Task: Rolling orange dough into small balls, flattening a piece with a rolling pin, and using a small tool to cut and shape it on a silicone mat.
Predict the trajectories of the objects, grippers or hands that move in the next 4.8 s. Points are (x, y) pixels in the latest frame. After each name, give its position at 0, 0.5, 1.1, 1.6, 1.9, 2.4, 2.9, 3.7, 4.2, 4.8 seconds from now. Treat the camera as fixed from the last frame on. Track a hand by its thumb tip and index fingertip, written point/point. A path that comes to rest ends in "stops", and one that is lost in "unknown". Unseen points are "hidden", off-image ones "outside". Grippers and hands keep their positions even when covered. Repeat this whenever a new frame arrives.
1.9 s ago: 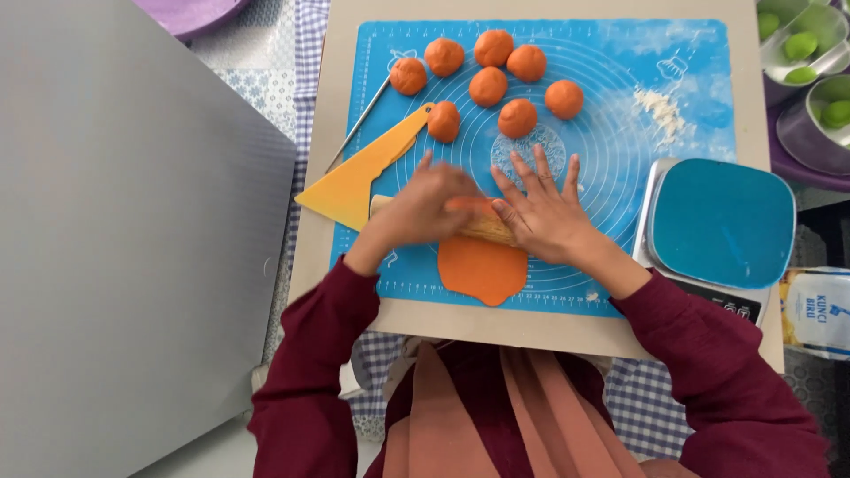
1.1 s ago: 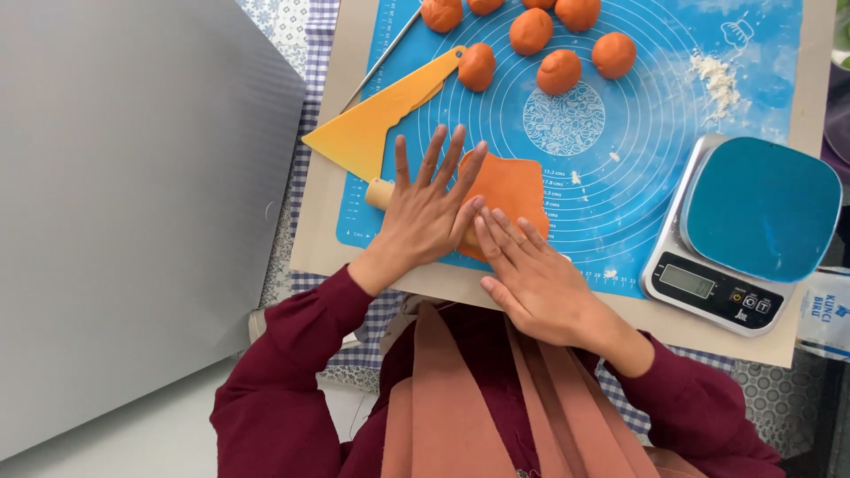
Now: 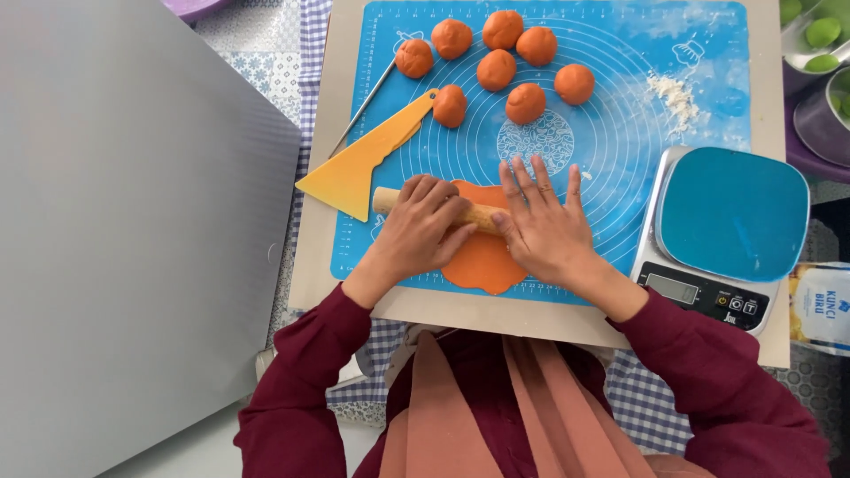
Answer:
wooden rolling pin: (469, 215) (479, 183) (477, 194) (462, 250) (473, 276) (471, 242) (456, 232) (420, 209) (446, 219) (514, 279)
left hand: (480, 228)/(462, 215) (489, 136)/(491, 91) (494, 160)/(490, 112) (461, 274)/(468, 238) (464, 297)/(467, 262) (460, 274)/(442, 237) (443, 258)/(427, 226) (411, 254)/(396, 218) (437, 261)/(425, 231) (500, 315)/(492, 273)
right hand: (492, 213)/(501, 168) (508, 124)/(532, 66) (512, 142)/(534, 87) (495, 274)/(505, 220) (514, 300)/(507, 255) (434, 233)/(422, 182) (396, 205)/(372, 156) (326, 159)/(306, 112) (383, 156)/(382, 109) (532, 292)/(533, 240)

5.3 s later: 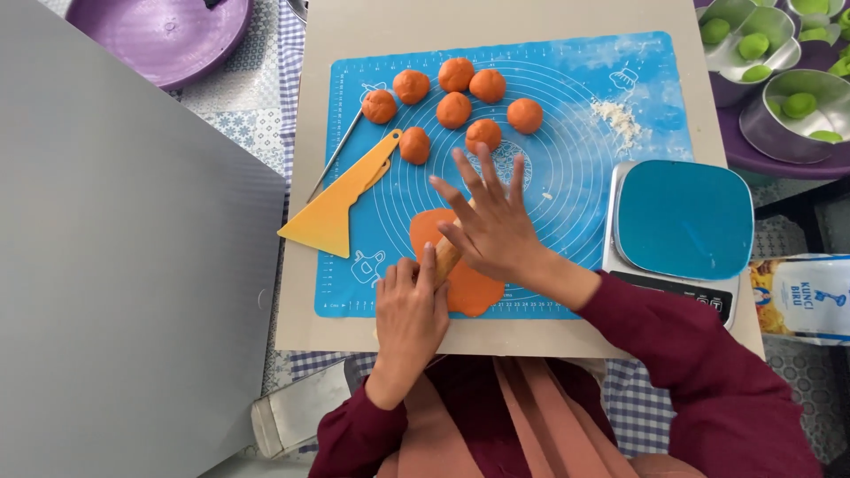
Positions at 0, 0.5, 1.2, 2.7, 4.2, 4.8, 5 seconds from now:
wooden rolling pin: (445, 256) (450, 259) (462, 263) (479, 245) (435, 199) stops
large yellow scraper: (335, 204) (335, 204) (335, 204) (335, 204) (339, 198) (251, 170) (287, 173)
left hand: (440, 284)/(429, 249) (451, 286)/(432, 255) (456, 291)/(448, 251) (459, 312)/(474, 240) (358, 195)/(341, 174) (210, 138)/(215, 134) (262, 133)/(265, 131)
right hand: (438, 226)/(429, 178) (399, 207)/(391, 159) (405, 210)/(400, 158) (515, 243)/(516, 200) (454, 259)/(441, 242) (457, 251)/(440, 221) (508, 264)/(545, 254)

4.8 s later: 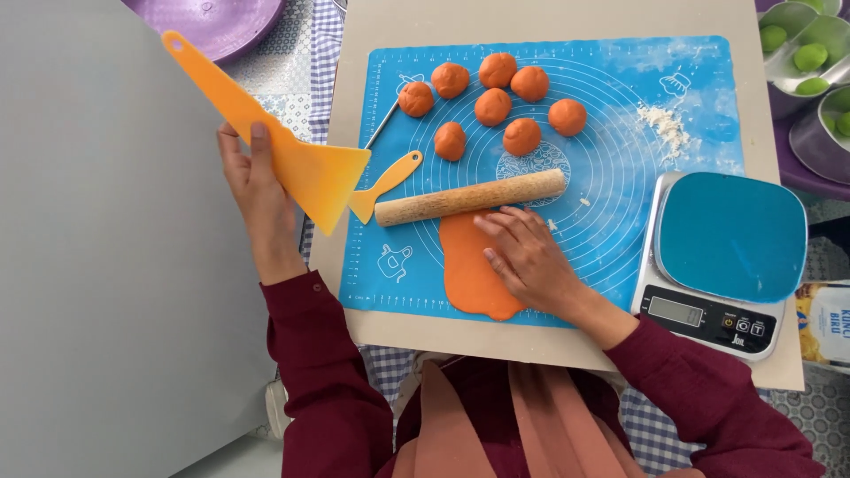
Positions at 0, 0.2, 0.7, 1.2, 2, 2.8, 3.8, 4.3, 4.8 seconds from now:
large yellow scraper: (290, 155) (325, 161) (423, 168) (419, 152) (458, 162) (296, 156) (362, 111) (352, 122) (352, 122)
small yellow scraper: (384, 185) (384, 185) (384, 185) (384, 185) (384, 185) (384, 185) (384, 185) (383, 189) (488, 149)
left hand: (252, 121)/(255, 117) (303, 119)/(304, 116) (435, 170)/(422, 131) (433, 161)/(415, 115) (472, 185)/(459, 144) (299, 139)/(291, 131) (374, 126)/(369, 123) (404, 178)/(384, 165) (409, 133)/(406, 129)
right hand: (487, 251)/(472, 219) (541, 268)/(585, 262) (512, 229)/(497, 195) (506, 239)/(497, 216) (512, 235)/(499, 206) (504, 238)/(498, 205) stops

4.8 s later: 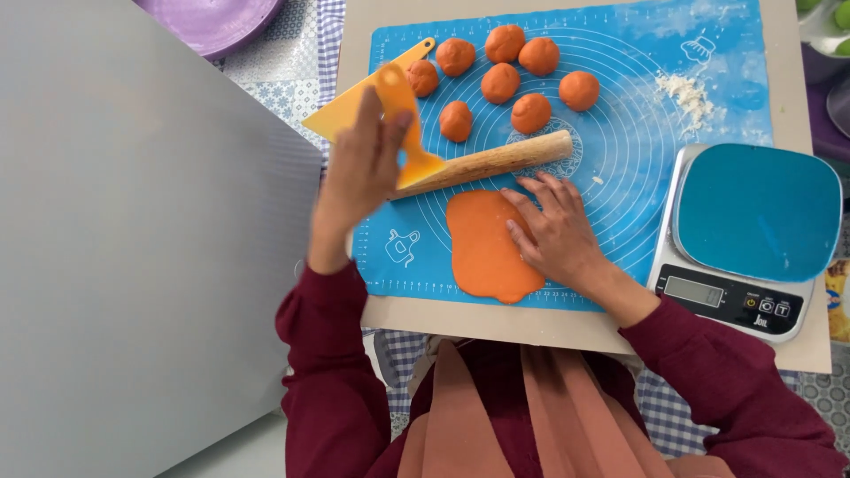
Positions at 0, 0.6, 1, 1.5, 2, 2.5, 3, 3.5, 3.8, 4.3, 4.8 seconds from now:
small yellow scraper: (406, 130) (489, 197) (477, 203) (512, 185) (520, 182) (484, 185) (494, 200) (513, 207) (464, 178) (441, 197) (460, 213)
left hand: (404, 115)/(402, 110) (499, 211)/(493, 194) (502, 187)/(510, 192) (523, 188)/(512, 188) (518, 194)/(512, 184) (507, 184)/(506, 192) (512, 195)/(505, 206) (515, 196)/(521, 191) (492, 168)/(498, 185) (451, 218)/(450, 203) (460, 236)/(459, 229)
right hand: (510, 222)/(501, 192) (513, 224)/(509, 196) (514, 226)/(511, 197) (512, 225)/(516, 199) (511, 225)/(516, 200) (511, 226)/(513, 196) (512, 226)/(513, 196) (513, 227)/(517, 199) (512, 222)/(510, 186) (512, 221)/(508, 181) (509, 220)/(507, 176)

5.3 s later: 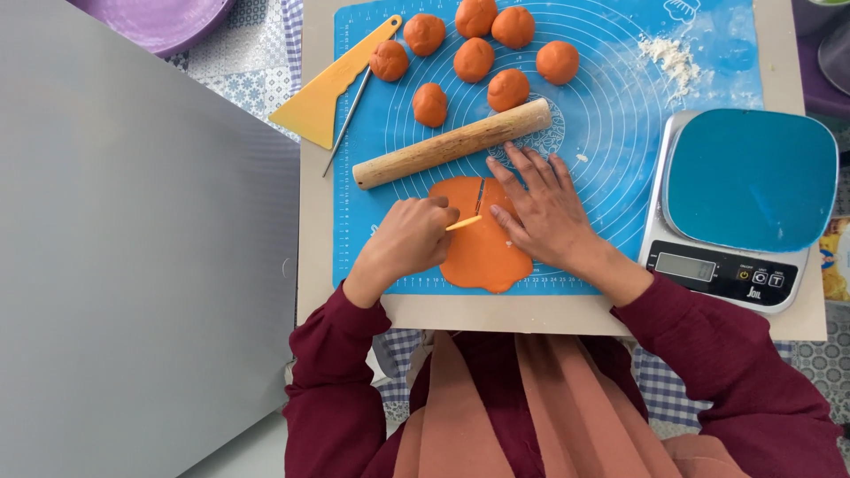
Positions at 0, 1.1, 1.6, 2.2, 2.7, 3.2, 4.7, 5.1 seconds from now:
small yellow scraper: (461, 223) (451, 248) (461, 250) (432, 312) (509, 225) (550, 224) (379, 269) (379, 269)
left hand: (439, 229)/(444, 236) (467, 256)/(461, 293) (475, 255)/(472, 282) (458, 308)/(459, 295) (518, 234)/(518, 233) (543, 227)/(558, 225) (437, 202)/(440, 198) (436, 201)/(434, 196)
right hand: (493, 207)/(487, 161) (499, 209)/(495, 162) (499, 209)/(495, 160) (522, 188)/(507, 154) (588, 135)/(552, 134) (601, 129)/(565, 130) (465, 192)/(464, 182) (471, 188)/(465, 140)

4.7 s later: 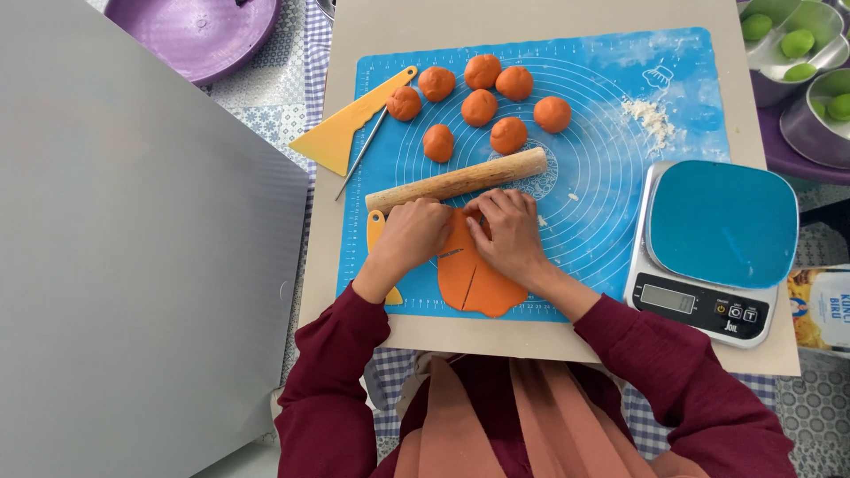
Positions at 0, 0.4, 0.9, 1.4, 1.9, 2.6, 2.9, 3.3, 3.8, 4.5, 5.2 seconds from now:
left hand: (443, 226)/(445, 223) (442, 225)/(440, 221) (445, 223)/(444, 223) (450, 245)/(451, 227) (449, 243)/(453, 234) (460, 241)/(453, 237) (455, 236)/(453, 225) (455, 248)/(441, 250) (462, 254)/(446, 263) (459, 257)/(461, 257) (467, 243)/(470, 250)
right hand: (469, 219)/(468, 210) (475, 215)/(472, 171) (470, 220)/(467, 206) (472, 228)/(469, 219) (475, 228)/(472, 228) (480, 229)/(477, 232) (477, 227)/(474, 228) (473, 228)/(469, 229) (479, 230)/(470, 225) (489, 248)/(484, 241) (486, 253)/(478, 248)

